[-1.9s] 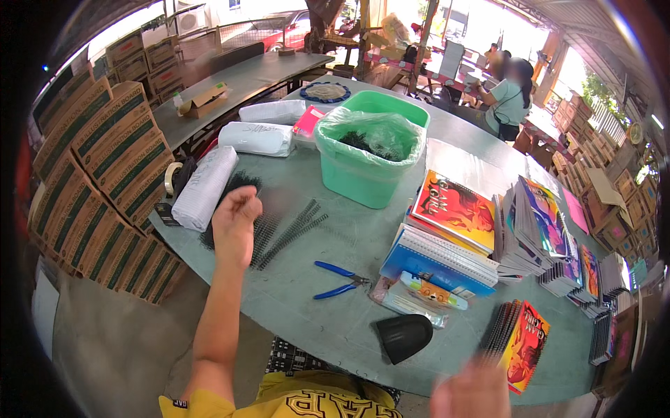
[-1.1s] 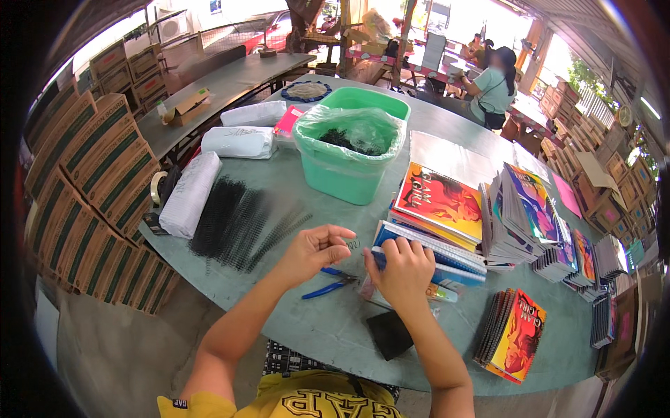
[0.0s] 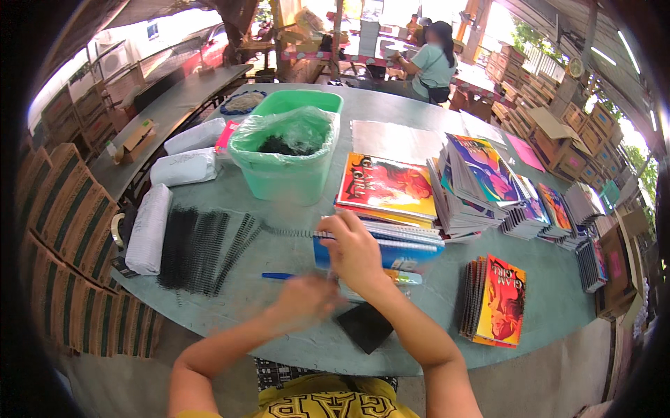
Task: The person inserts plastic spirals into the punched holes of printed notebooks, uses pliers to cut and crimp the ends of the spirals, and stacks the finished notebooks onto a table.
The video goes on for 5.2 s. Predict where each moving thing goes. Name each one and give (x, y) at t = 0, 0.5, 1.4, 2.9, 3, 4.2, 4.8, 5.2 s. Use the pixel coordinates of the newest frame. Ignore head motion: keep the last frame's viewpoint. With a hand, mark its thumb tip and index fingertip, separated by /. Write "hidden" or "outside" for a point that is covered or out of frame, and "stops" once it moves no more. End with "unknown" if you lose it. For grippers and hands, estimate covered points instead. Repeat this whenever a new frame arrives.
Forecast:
blue-handled pliers: (283, 277) (283, 277) (283, 277) (283, 277) (283, 277) (283, 277) (287, 278) (296, 264)
black rubber pad: (365, 326) (321, 253) (349, 272) (383, 331) (381, 331) (373, 329) stops
orange and blue Glam Girl notebook: (381, 254) (372, 257) (382, 260) (374, 264) (374, 265) (367, 257) (372, 264) (371, 268)
black plastic spiral: (298, 233) (337, 235) (363, 248) (364, 254) (363, 256) (363, 244) (357, 241) (375, 255)
left hand: (340, 302)/(330, 294) (300, 248)/(302, 226) (335, 256)/(343, 238) (389, 314)/(398, 298) (388, 316)/(396, 301) (426, 277)/(432, 266) (299, 287)/(302, 272) (310, 262)/(309, 257)
right hand: (319, 239)/(324, 223) (387, 257)/(392, 251) (390, 263)/(386, 251) (416, 261)/(409, 256) (414, 262)/(408, 257) (416, 271)/(418, 258) (326, 234)/(320, 221) (326, 243)/(310, 235)

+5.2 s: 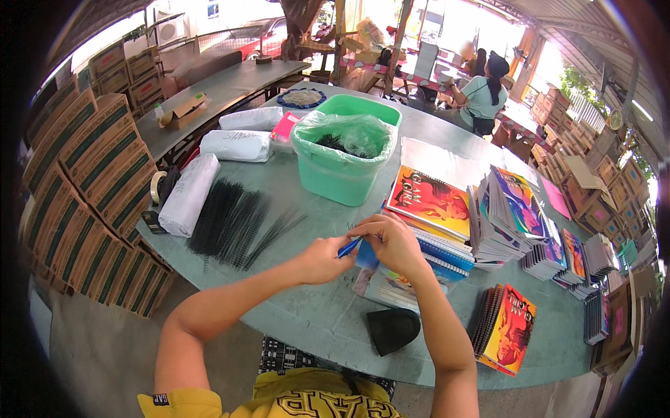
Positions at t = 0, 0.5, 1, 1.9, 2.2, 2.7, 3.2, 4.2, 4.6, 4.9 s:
blue-handled pliers: (349, 248) (348, 246) (318, 269) (328, 290) stops
orange and blue Glam Girl notebook: (411, 265) (412, 261) (407, 251) (513, 328) stops
orange and blue Glam Girl notebook: hidden hidden hidden (409, 253) (409, 253) (414, 255) (425, 261) (420, 258) (422, 260) (407, 259)
black plastic spiral: (417, 255) (418, 254) (417, 236) (491, 323) stops
black plastic spiral: hidden hidden hidden hidden (246, 233) (276, 242) (319, 252) (354, 238) (353, 229) (335, 231)
left hand: (351, 254)/(348, 250) (350, 257)/(348, 249) (320, 281)/(317, 267) (268, 265)/(262, 256) (248, 241)/(242, 237) (290, 185)/(288, 165) (361, 246)/(357, 236) (349, 237)/(347, 224) (358, 246)/(348, 237) (396, 321)/(409, 301)
right hand: (368, 240)/(356, 229) (369, 238)/(372, 226) (389, 252)/(414, 215) (500, 300)/(504, 294) (418, 249)/(428, 231) (384, 267)/(379, 253) (368, 245)/(381, 245) (367, 242)/(374, 234) (371, 239)/(376, 234) (391, 248)/(396, 241)

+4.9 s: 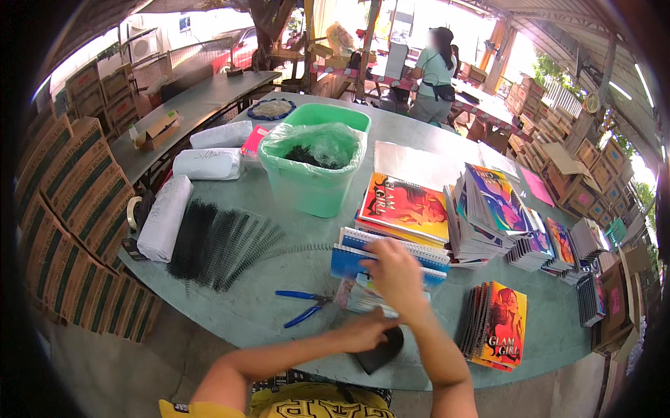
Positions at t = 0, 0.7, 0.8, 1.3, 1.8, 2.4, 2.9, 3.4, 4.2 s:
black rubber pad: (379, 350) (344, 249) (350, 284) (362, 298) (380, 295) (408, 279) (415, 297) (364, 339) (364, 339)
orange and blue Glam Girl notebook: (385, 270) (386, 270) (385, 269) (386, 267) (390, 261) (389, 272) (371, 271) (386, 274) (388, 275)
black plastic spiral: (309, 248) (359, 256) (338, 246) (361, 249) (386, 250) (376, 256) (367, 258) (376, 265) (371, 264)
left hand: (382, 330)/(393, 309) (339, 255)/(348, 239) (343, 256)/(353, 240) (363, 263)/(375, 249) (377, 267)/(386, 255) (399, 267)/(413, 253) (411, 280)/(422, 264) (394, 284)/(401, 273) (400, 283)/(402, 268)
right hand: (367, 260)/(372, 253) (396, 273)/(396, 262) (398, 273)/(397, 261) (402, 273)/(402, 261) (423, 279)/(423, 274) (436, 274)/(422, 270) (442, 270)/(419, 274) (410, 283)/(415, 273) (416, 285)/(421, 272)

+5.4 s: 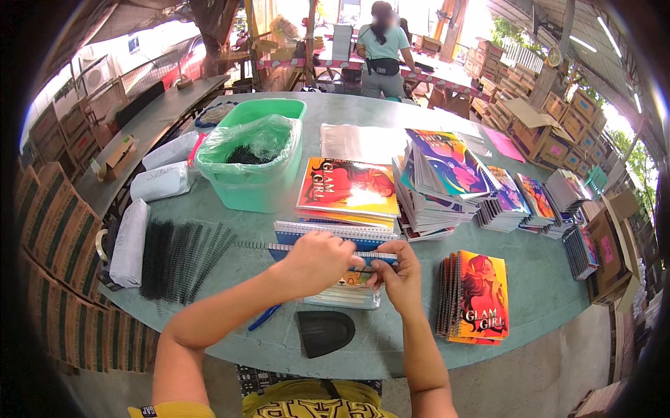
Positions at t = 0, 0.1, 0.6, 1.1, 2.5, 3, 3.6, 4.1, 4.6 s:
blue-handled pliers: (266, 312) (266, 312) (266, 312) (266, 312) (266, 312) (263, 308) (251, 264) (252, 258) (259, 258)
orange and blue Glam Girl notebook: (335, 260) (333, 261) (337, 260) (335, 260) (322, 257) (321, 264) (318, 262) (320, 262) (324, 258)
black plastic spiral: (311, 251) (309, 252) (319, 250) (309, 252) (322, 245) (316, 251) (325, 246) (327, 248) (333, 247)
left hand: (353, 266)/(342, 256) (355, 261)/(343, 251) (358, 266)/(353, 246) (368, 266)/(361, 257) (390, 275)/(392, 263) (268, 318)/(273, 296) (271, 277)/(276, 268) (273, 267)/(271, 266) (275, 265)/(278, 266)
right hand: (375, 256)/(375, 251) (371, 260)/(372, 255) (373, 262)/(374, 254) (392, 252)/(374, 255) (386, 270)/(383, 265) (369, 263)/(374, 256) (287, 244)/(276, 231) (287, 249)/(268, 238) (289, 244)/(291, 230)

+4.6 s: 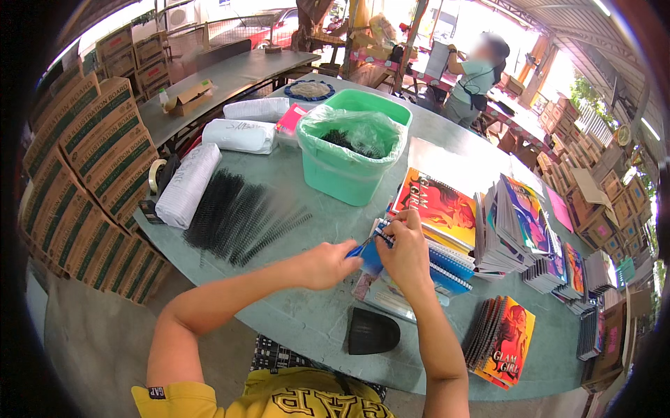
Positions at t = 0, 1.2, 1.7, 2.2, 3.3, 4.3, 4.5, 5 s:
blue-handled pliers: (359, 249) (323, 284) stops
black rubber pad: (373, 331) (373, 331) (373, 331) (373, 331) (373, 331) (373, 331) (376, 344) (362, 237)
orange and blue Glam Girl notebook: (423, 268) (512, 336) (506, 341) (514, 342) stops
orange and blue Glam Girl notebook: hidden (401, 258) (401, 258) (413, 260) (422, 277) (424, 272) (417, 272) (406, 270)
black plastic spiral: (428, 260) (484, 323) (486, 330) (498, 334) stops
black plastic spiral: hidden hidden (271, 232) hidden (363, 240) (357, 235) (326, 233) (381, 249)
left hand: (362, 258)/(357, 258) (260, 257)/(256, 243) (242, 242)/(237, 237) (272, 186)/(270, 171) (372, 233)/(362, 238) (364, 269)/(364, 259) (379, 337)/(395, 319) (361, 257)/(381, 243)
right hand: (379, 242)/(386, 230) (543, 351)/(544, 341) (526, 361)/(533, 356) (387, 237)/(391, 227) (376, 253)/(376, 243) (382, 242)/(390, 235) (384, 239)/(385, 226) (419, 266)/(421, 261)

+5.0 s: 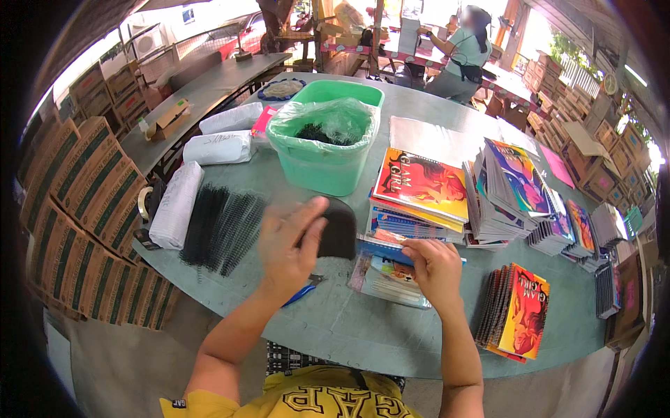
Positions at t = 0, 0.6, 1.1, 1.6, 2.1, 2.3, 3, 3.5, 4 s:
black rubber pad: (335, 230) (365, 267) (393, 255) (416, 269) (417, 298) (436, 250) (387, 331) stops
orange and blue Glam Girl notebook: (400, 253) (389, 252) (405, 256) (388, 244) (377, 244) (380, 247) (375, 242) (373, 244) (380, 242)
black plastic spiral: (361, 238) (364, 225) (408, 242) (381, 223) (391, 234) (369, 228) (389, 232) (381, 234) (383, 230)
left hand: (341, 250)/(357, 232) (355, 246)/(366, 228) (383, 247)/(390, 234) (411, 252)/(420, 236) (416, 276)/(430, 266) (430, 251)/(437, 235) (440, 260)/(442, 248) (451, 275)/(451, 266) (308, 300)/(310, 276)
right hand: (405, 249)/(407, 243) (405, 251)/(406, 249) (437, 262)/(437, 254) (450, 256)/(439, 249) (463, 251)/(433, 251) (465, 251)/(435, 249) (433, 265)/(433, 255) (440, 272)/(440, 261) (421, 239)/(431, 215)

